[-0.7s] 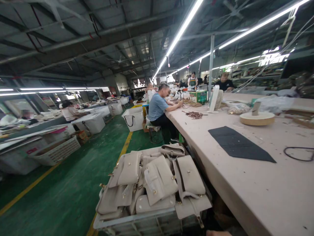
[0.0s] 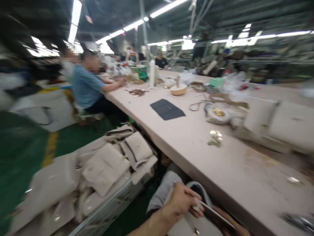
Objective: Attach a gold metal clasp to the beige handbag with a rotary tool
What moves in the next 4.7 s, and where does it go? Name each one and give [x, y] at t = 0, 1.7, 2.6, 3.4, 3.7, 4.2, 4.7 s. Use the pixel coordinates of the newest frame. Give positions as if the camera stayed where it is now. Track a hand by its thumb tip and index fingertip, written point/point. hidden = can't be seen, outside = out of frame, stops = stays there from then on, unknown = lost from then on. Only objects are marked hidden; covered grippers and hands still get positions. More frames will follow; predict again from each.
beige handbag: [196, 224] [201, 220] [197, 227] [193, 226] stops
left hand: [205, 201]/[202, 204] [200, 210]/[190, 207] [202, 219]/[195, 212] [198, 220]/[194, 211] [200, 220]/[195, 212] [203, 217]/[195, 212] [201, 218]/[193, 211]

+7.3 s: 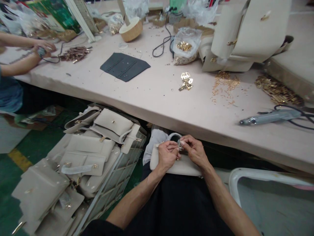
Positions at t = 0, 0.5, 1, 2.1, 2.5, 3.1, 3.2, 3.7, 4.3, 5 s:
beige handbag: [177, 161] [177, 161] [176, 164] [176, 153] [174, 151] [172, 153] [172, 153] [173, 156] [173, 158] [172, 159]
bunch of gold slotted plates: [186, 81] [186, 81] [186, 81] [183, 82] [183, 85] [179, 90] [179, 90] [184, 95] stops
left hand: [181, 149]/[177, 145] [185, 151]/[178, 146] [184, 148]/[183, 149] [182, 145]/[178, 148] [179, 145]/[175, 146] [180, 142]/[178, 147] stops
right hand: [182, 143]/[182, 146] [181, 143]/[181, 146] [179, 142]/[180, 144] [180, 84]/[184, 73] [179, 73]/[182, 75] [179, 92]/[182, 93] [179, 94]/[182, 95] [190, 104]/[187, 100] [192, 105]/[191, 101] [192, 108]/[194, 108]

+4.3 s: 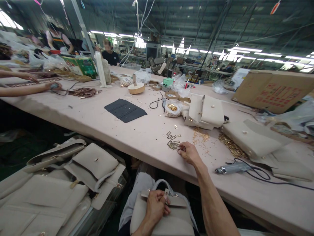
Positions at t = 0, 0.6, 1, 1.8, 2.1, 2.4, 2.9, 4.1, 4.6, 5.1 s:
gold slotted plate: [178, 148] [178, 153] [179, 154] [179, 154] [180, 172] [173, 192] [169, 194] stops
left hand: [170, 192]/[168, 199] [170, 192]/[168, 199] [171, 192]/[169, 198] [172, 192]/[170, 198] [171, 191]/[170, 196] [172, 190]/[173, 193] stops
right hand: [180, 152]/[179, 148] [180, 154]/[182, 154] [182, 157]/[180, 155] [181, 157]/[181, 156] [179, 174]/[180, 173] [174, 193]/[173, 192] [172, 191]/[170, 191] [171, 190]/[170, 189] [172, 192]/[168, 189] [171, 193]/[167, 190]

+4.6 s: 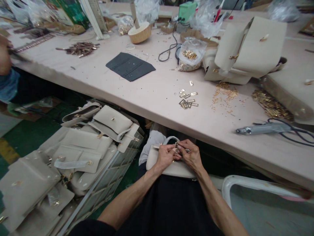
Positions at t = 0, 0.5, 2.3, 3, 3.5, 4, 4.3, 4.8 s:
grey corded rotary tool: [263, 128] [263, 128] [280, 132] [264, 119] [260, 118] stops
right hand: [180, 146]/[176, 143] [179, 146]/[176, 144] [277, 124]/[283, 126] [276, 108]/[278, 113] unknown

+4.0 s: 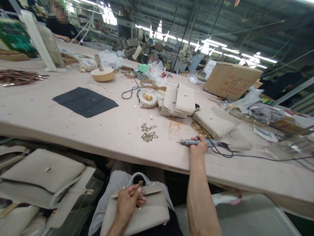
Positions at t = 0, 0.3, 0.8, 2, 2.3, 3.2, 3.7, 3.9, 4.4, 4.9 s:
beige handbag: [138, 208] [138, 209] [137, 211] [135, 213] stops
grey corded rotary tool: [196, 143] [197, 143] [197, 144] [198, 146] [198, 146] [199, 146] [198, 146] [198, 146] [200, 146] [196, 151]
right hand: [199, 135]/[202, 139] [199, 137]/[202, 139] [199, 138]/[203, 140] [200, 139]/[203, 142] [200, 139]/[204, 143] [200, 140]/[204, 143] [200, 140]/[204, 143] [200, 139]/[204, 143] [201, 141]/[205, 143] [199, 144]/[203, 147]

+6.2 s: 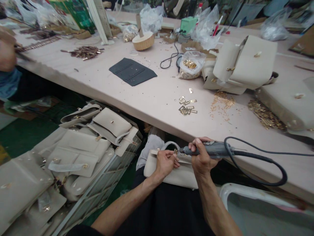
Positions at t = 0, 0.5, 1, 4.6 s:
grey corded rotary tool: [207, 150] [210, 150] [206, 152] [249, 128]
right hand: [197, 140]/[199, 142] [192, 143]/[194, 143] [194, 147]/[197, 145] [261, 120]/[263, 124]

